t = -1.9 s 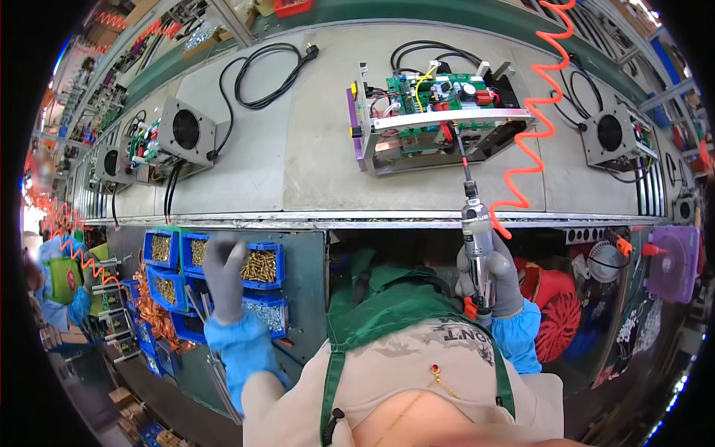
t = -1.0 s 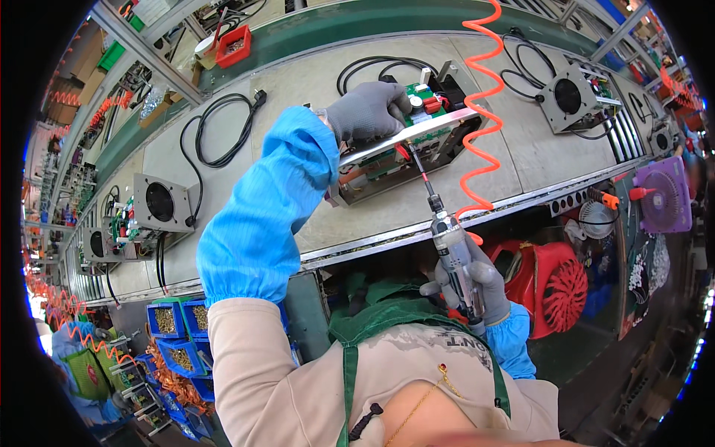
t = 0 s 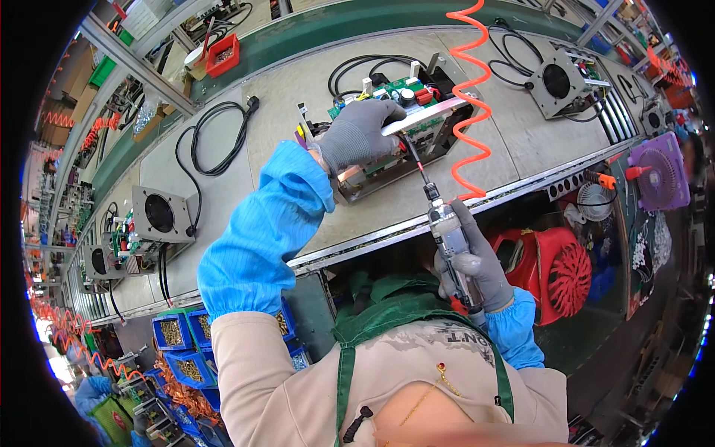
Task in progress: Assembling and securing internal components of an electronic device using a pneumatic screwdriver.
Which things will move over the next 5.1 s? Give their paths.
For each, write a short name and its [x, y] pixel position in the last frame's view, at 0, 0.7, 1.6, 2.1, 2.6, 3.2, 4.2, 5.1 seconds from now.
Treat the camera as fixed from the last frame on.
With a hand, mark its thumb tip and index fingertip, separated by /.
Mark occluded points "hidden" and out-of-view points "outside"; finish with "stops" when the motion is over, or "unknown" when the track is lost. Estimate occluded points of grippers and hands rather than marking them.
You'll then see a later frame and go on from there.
silver pneumatic screwdriver: [450, 239] [454, 235] [474, 205] [502, 231] [503, 159] [503, 159] [503, 159] [507, 174]
open device chassis with circuit board: [391, 134] [394, 129] [391, 126] [391, 126] [391, 126] [403, 102] [419, 96] [409, 99]
left hand: [392, 139]/[400, 117] [396, 136]/[405, 113] [409, 212]/[410, 205] [412, 175]/[422, 173] [277, 209]/[280, 204] [328, 141]/[339, 143] [355, 83]/[354, 80] [358, 207]/[354, 204]
right hand: [456, 260]/[454, 204] [458, 255]/[455, 200] [480, 231]/[460, 179] [516, 257]/[484, 211] [492, 154]/[489, 134] [434, 32]/[421, 36] [431, 177]/[474, 136] [514, 164]/[501, 155]

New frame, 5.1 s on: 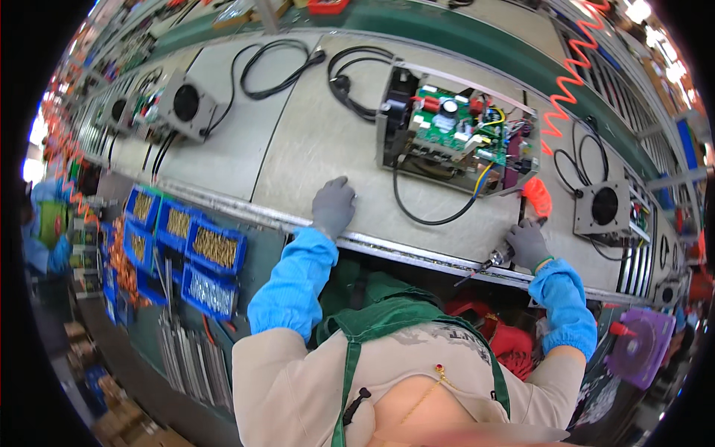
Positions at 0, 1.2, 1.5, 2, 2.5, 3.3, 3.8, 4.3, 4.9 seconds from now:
silver pneumatic screwdriver: [503, 256] [392, 288] [352, 289] [343, 291] [333, 289] [319, 283] [399, 290] [460, 334] [463, 309]
long aluminium support bar: hidden [165, 294] [165, 294] [165, 294] [165, 294] [162, 291] [133, 224] [459, 143] [458, 126]
brass screw: hidden hidden hidden hidden [259, 230] [297, 216] [325, 206] [446, 243] [454, 216]
left hand: [351, 200]/[350, 195] [215, 248]/[210, 245] [203, 248]/[198, 243] [209, 244]/[204, 238] [247, 226]/[253, 222] [175, 291]/[166, 284] [145, 242]/[135, 230] [473, 155]/[489, 141] [469, 136]/[484, 125]
right hand: [514, 252]/[508, 236] [410, 298]/[381, 275] [359, 321]/[345, 267] [348, 320]/[337, 262] [335, 324]/[324, 263] [318, 316]/[318, 255] [396, 330]/[398, 265] [449, 363]/[470, 313] [454, 341]/[475, 288]

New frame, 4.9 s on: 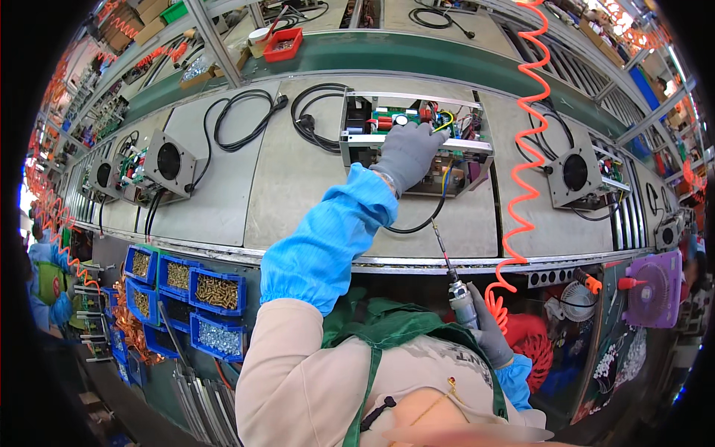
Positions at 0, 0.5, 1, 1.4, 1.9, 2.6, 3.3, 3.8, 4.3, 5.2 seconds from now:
silver pneumatic screwdriver: [464, 306] [456, 305] [458, 269] [448, 258] [451, 251] [440, 252] [440, 252] [437, 249] [436, 248] [442, 285]
brass screw: [433, 223] [429, 221] [439, 164] [432, 151] hidden hidden hidden hidden hidden hidden
left hand: [430, 148]/[441, 136] [430, 147]/[441, 135] [417, 148]/[440, 135] [423, 147]/[445, 138] [424, 152]/[446, 138] [344, 228]/[345, 221] [435, 142]/[433, 138] [423, 156]/[430, 142] [421, 154]/[428, 141] [361, 163]/[339, 127]
right hand: [461, 335]/[470, 284] [455, 333]/[463, 285] [457, 298]/[467, 249] [443, 280]/[459, 232] [473, 252]/[450, 231] [445, 264]/[451, 226] [442, 267]/[452, 228] [441, 269]/[452, 227] [432, 269]/[450, 226] [459, 303]/[441, 263]

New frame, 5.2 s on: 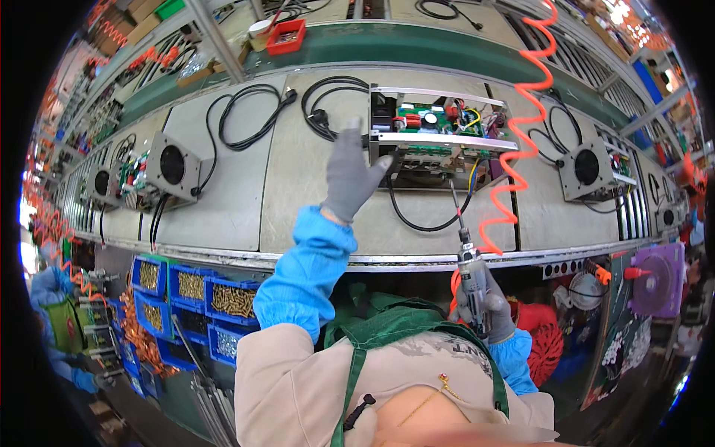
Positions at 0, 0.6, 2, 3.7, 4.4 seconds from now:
silver pneumatic screwdriver: [473, 279] [468, 294] [415, 289] [415, 297] [402, 302]
brass screw: hidden hidden hidden [328, 240] [314, 265]
left hand: [386, 157]/[363, 119] [385, 145]/[379, 135] [235, 294]/[230, 295] [324, 232]/[317, 214] [307, 260]/[299, 242]
right hand: [493, 297]/[468, 257] [489, 316]/[462, 277] [431, 298]/[409, 271] [429, 328]/[405, 269] [413, 330]/[387, 277]

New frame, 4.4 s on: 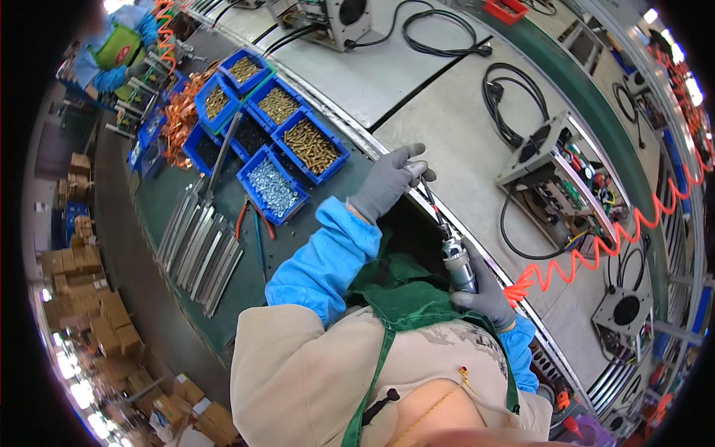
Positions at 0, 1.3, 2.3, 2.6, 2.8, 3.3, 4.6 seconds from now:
silver pneumatic screwdriver: [460, 268] [478, 270] [513, 269] [513, 266] [521, 270] [526, 266] [517, 254]
brass screw: [420, 177] [453, 167] [562, 180] [563, 181] [571, 181] [574, 177] hidden
left hand: [423, 167]/[422, 150] [268, 187]/[266, 184] [575, 158]/[571, 152] [578, 160]/[573, 156] [579, 158]/[573, 155] [584, 158]/[573, 154] [566, 168]/[565, 167]
right hand: [453, 298]/[463, 239] [471, 305]/[480, 247] [496, 284]/[530, 257] [494, 280]/[529, 257] [518, 289]/[532, 253] [532, 289]/[539, 255] [513, 263]/[531, 246]

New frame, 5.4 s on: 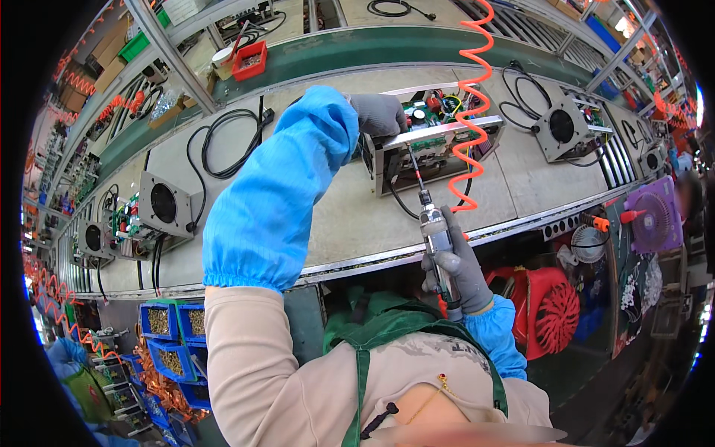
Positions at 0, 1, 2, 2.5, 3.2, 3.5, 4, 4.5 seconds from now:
silver pneumatic screwdriver: [437, 237] [439, 236] [437, 231] [472, 236] [494, 207] [459, 209] [462, 198] [462, 198]
open device chassis with circuit board: [429, 135] [428, 135] [427, 133] [421, 130] [411, 133] [416, 130] [424, 126] [432, 126]
left hand: [401, 139]/[401, 136] [397, 146]/[401, 134] [407, 105]/[402, 119] [412, 148]/[358, 125] [403, 148]/[355, 132] [392, 153]/[345, 133] [378, 161]/[355, 119] [387, 164]/[364, 121]
right hand: [436, 263]/[440, 212] [452, 253]/[444, 209] [450, 250]/[444, 207] [497, 258]/[458, 235] [500, 219]/[477, 205] [473, 216]/[466, 206] [390, 154]/[390, 143] [388, 150]/[390, 137]

